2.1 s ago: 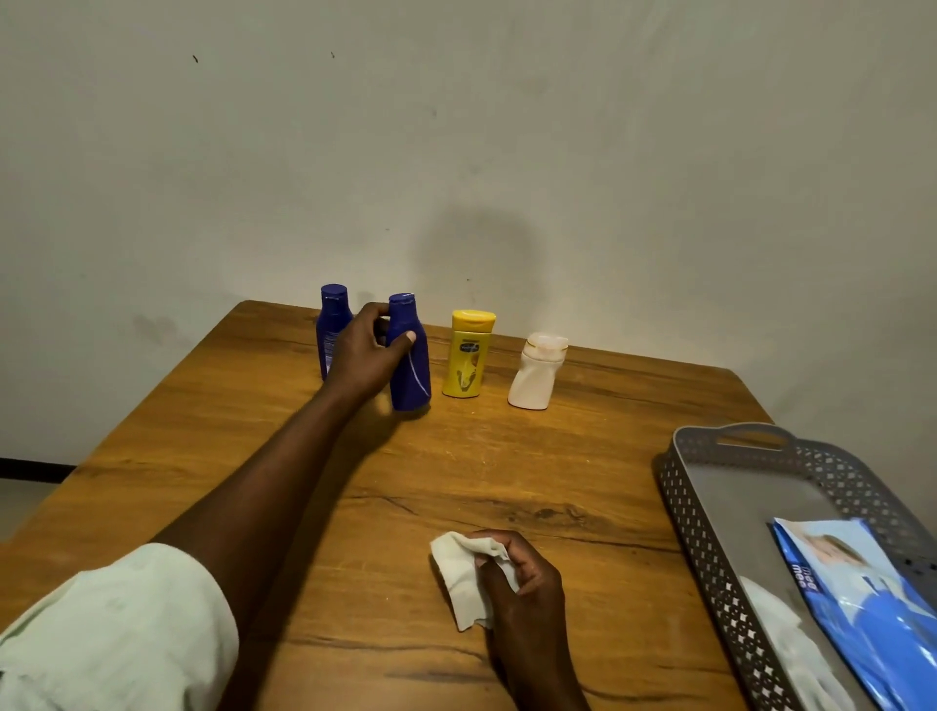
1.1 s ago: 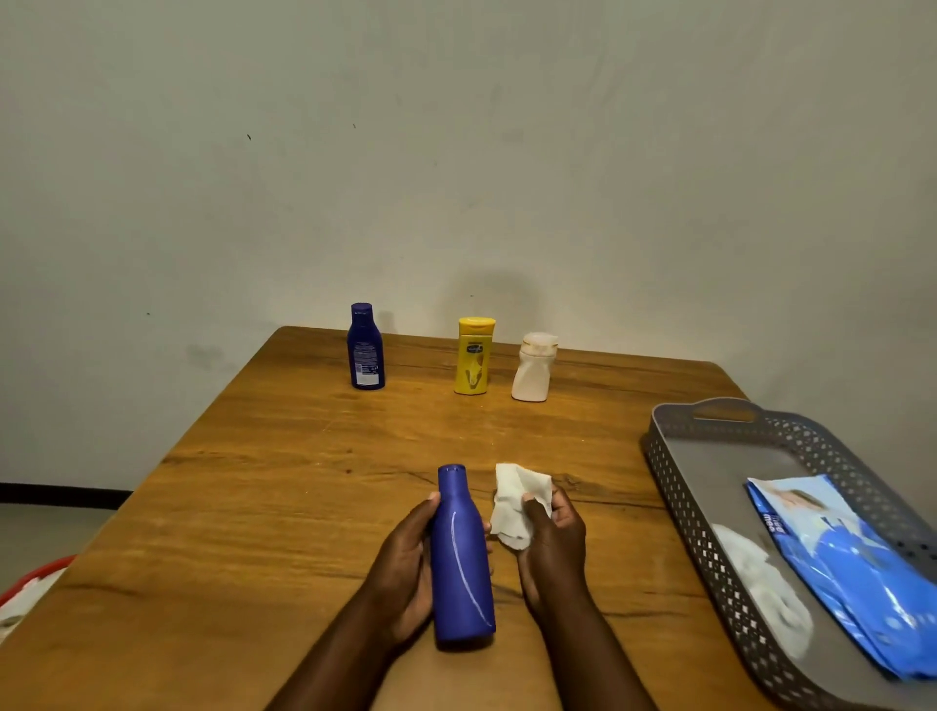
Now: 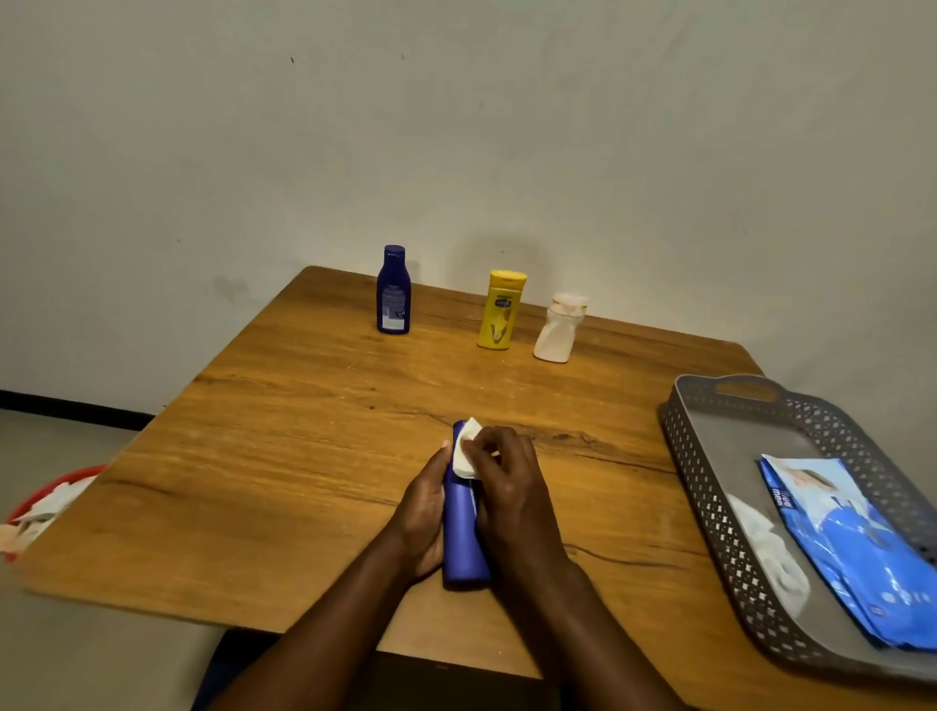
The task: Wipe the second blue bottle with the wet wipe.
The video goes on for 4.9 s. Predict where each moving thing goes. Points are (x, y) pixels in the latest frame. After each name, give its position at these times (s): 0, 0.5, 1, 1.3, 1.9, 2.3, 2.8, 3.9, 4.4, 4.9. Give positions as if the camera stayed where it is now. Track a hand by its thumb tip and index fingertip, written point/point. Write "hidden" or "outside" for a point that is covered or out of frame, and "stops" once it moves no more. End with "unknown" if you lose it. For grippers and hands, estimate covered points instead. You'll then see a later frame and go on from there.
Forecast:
dark blue lotion bottle: (463, 513) (463, 497) (463, 520) (455, 524) (478, 509) (471, 513) (474, 489) (459, 508) (457, 498) (463, 507)
white wet wipe: (467, 449) (459, 568) (459, 436) (450, 486) (495, 559) (480, 455) (496, 542) (465, 440) (450, 569) (523, 429)
left hand: (455, 445)/(498, 462) (454, 442)/(491, 462) (461, 450)/(496, 460) (466, 451)/(490, 465) (480, 455)/(491, 468) (472, 450)/(494, 450) (453, 438)/(475, 458) (461, 452)/(495, 453) (450, 445)/(464, 453) (466, 454)/(492, 463)
right hand: (476, 463)/(465, 437) (446, 639)/(444, 559) (472, 454)/(461, 429) (440, 507)/(439, 486) (505, 564)/(479, 551) (492, 467)/(472, 450) (499, 580)/(490, 532) (470, 447)/(454, 442) (442, 615)/(436, 566) (537, 434)/(517, 415)

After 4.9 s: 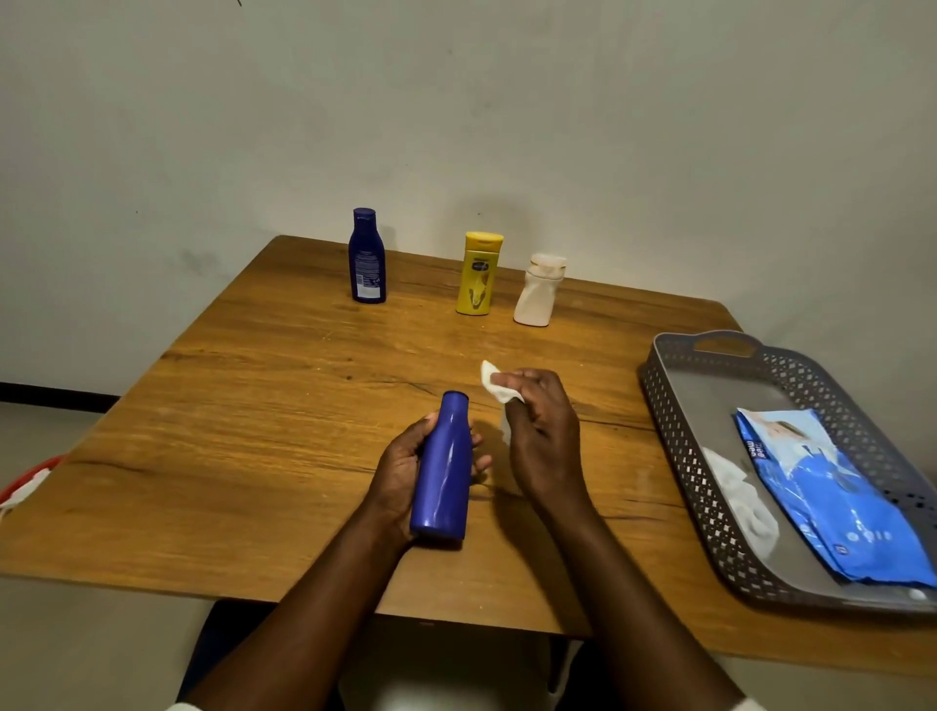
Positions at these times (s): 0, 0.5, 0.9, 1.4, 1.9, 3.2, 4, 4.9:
dark blue lotion bottle: (444, 471) (441, 458) (446, 461) (441, 474) (449, 468) (460, 422) (452, 426) (484, 436)
white wet wipe: (499, 390) (434, 464) (441, 542) (446, 434) (501, 492) (463, 480) (489, 520) (538, 416)
left hand: (444, 419)/(472, 427) (435, 418)/(470, 429) (425, 418)/(454, 424) (441, 419)/(466, 425) (445, 411)/(459, 413) (435, 404)/(444, 415) (428, 372)/(440, 385) (513, 451)/(514, 391)
right hand: (514, 395)/(493, 376) (447, 488)/(430, 453) (440, 586)/(432, 536) (459, 450)/(444, 427) (514, 482)/(496, 461) (469, 509)/(470, 458) (499, 523)/(479, 487) (561, 436)/(551, 389)

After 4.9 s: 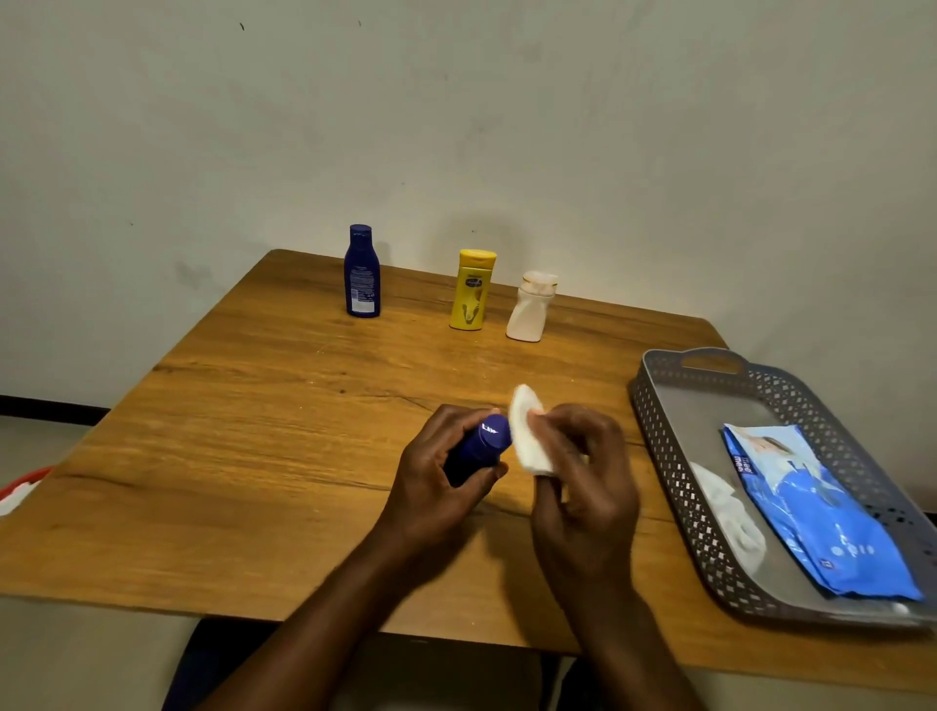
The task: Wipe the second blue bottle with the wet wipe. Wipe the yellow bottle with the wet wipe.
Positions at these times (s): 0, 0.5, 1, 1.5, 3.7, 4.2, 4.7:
dark blue lotion bottle: (476, 450) (474, 454) (469, 467) (489, 449) (426, 262) (427, 272) (418, 280)
white wet wipe: (529, 431) (504, 430) (496, 468) (534, 450) (514, 449) stops
left hand: (504, 465)/(505, 406) (507, 468)/(516, 415) (517, 484)/(503, 395) (505, 475)/(478, 380) (428, 261)/(424, 229) (431, 270)/(423, 232) (466, 256)/(466, 205)
right hand: (551, 450)/(542, 404) (532, 451)/(520, 404) (511, 464)/(482, 448) (541, 440)/(511, 409) (530, 448)/(507, 436) (526, 454)/(504, 427) (524, 447)/(507, 427)

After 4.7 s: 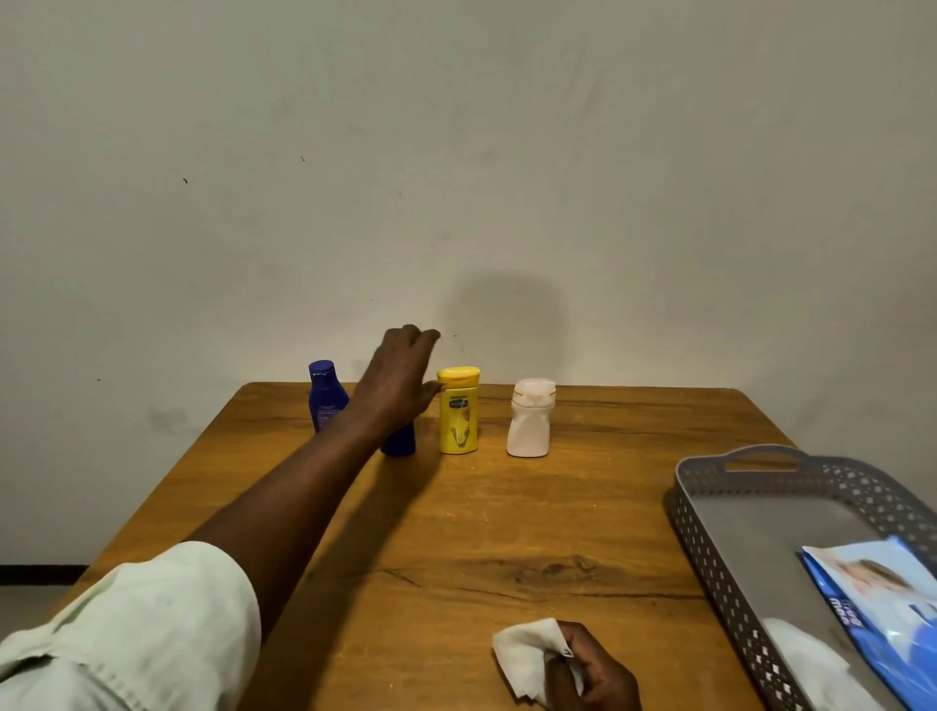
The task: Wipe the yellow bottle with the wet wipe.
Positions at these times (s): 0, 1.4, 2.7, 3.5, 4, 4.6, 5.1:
yellow lotion bottle: (458, 410) (452, 526) (462, 710) outside (466, 710) outside (461, 695)
white wet wipe: (529, 655) (531, 654) (562, 646) (434, 656) outside (418, 673) outside
left hand: (443, 379)/(436, 323) (433, 469)/(437, 450) (408, 620)/(491, 663) (410, 619)/(476, 631) (406, 615)/(484, 662) (406, 620)/(461, 644) (403, 612)/(480, 637)
right hand: (545, 641)/(514, 628) (555, 662)/(522, 634) (565, 649)/(565, 616) (462, 683)/(432, 639) outside outside/(414, 666) outside

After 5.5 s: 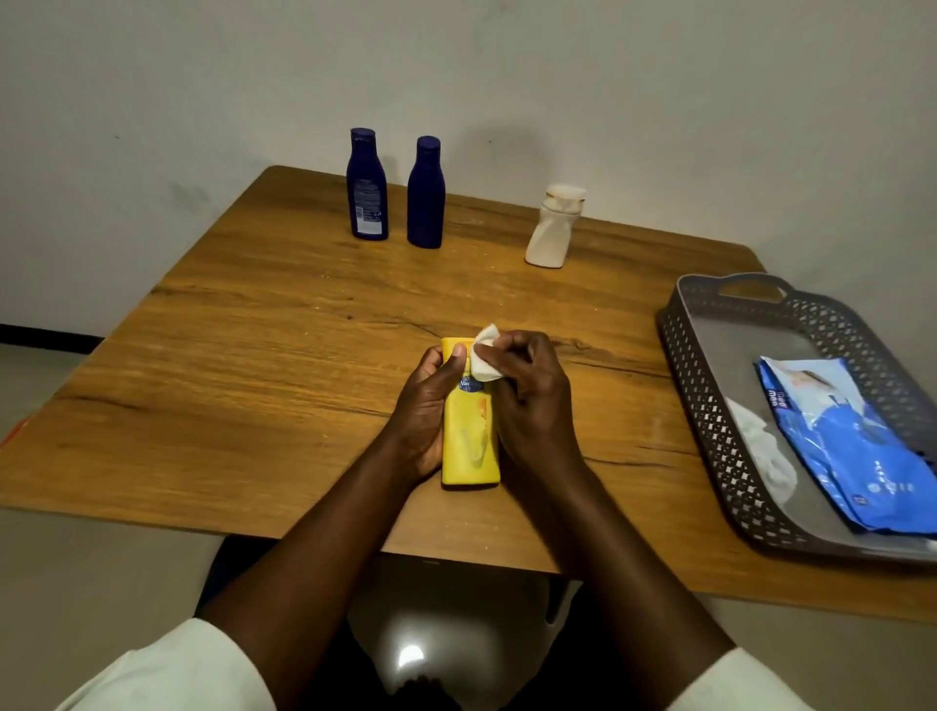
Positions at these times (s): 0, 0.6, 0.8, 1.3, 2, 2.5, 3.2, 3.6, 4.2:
yellow lotion bottle: (470, 413) (464, 378) (458, 388) (463, 400) (466, 397) (469, 396) (464, 376) (463, 356) (451, 387)
white wet wipe: (486, 353) (484, 446) (470, 453) (461, 329) (514, 363) (489, 364) (510, 398) (477, 438) (498, 321)
left hand: (472, 348)/(479, 344) (458, 334)/(454, 337) (470, 345)/(466, 348) (458, 353)/(489, 350) (456, 342)/(479, 356) (451, 350)/(479, 353) (430, 351)/(467, 367) (431, 334)/(460, 349) (432, 330)/(476, 355)
right hand: (499, 369)/(478, 346) (506, 466)/(481, 419) (489, 462)/(461, 423) (480, 346)/(458, 320) (526, 380)/(503, 348) (500, 373)/(479, 353) (517, 430)/(520, 372) (496, 458)/(480, 412) (517, 342)/(498, 308)

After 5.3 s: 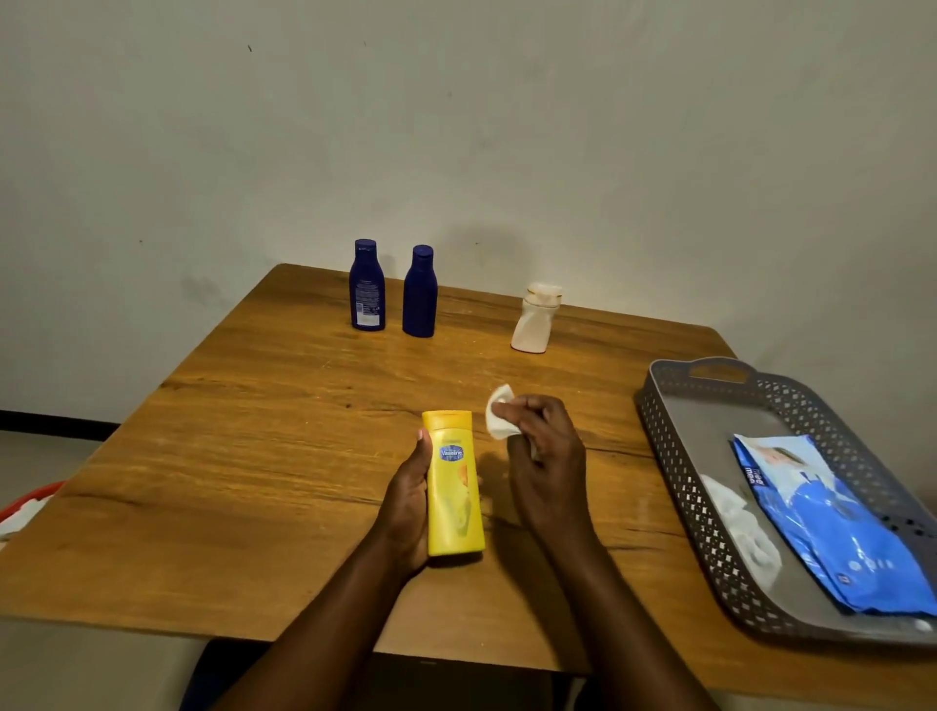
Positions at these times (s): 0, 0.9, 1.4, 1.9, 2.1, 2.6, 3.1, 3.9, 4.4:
yellow lotion bottle: (452, 484) (455, 482) (445, 481) (439, 461) (436, 453) (458, 434) (485, 474) (483, 478) hidden
white wet wipe: (501, 413) (522, 445) (461, 481) (452, 533) (442, 544) (547, 493) (512, 501) (518, 472) (479, 493)
left hand: (427, 432)/(474, 454) (427, 436)/(457, 449) (424, 434)/(457, 447) (408, 441)/(436, 449) (396, 427)/(432, 431) (462, 441)/(456, 410) (455, 484)/(483, 448) (458, 485)/(484, 450) (481, 494)/(494, 457)
right hand: (517, 431)/(493, 405) (530, 449)/(511, 420) (476, 495)/(451, 471) (465, 552)/(456, 504) (460, 559)/(440, 514) (567, 506)/(546, 466) (527, 516)/(516, 472) (527, 486)/(524, 450) (479, 502)/(480, 473)

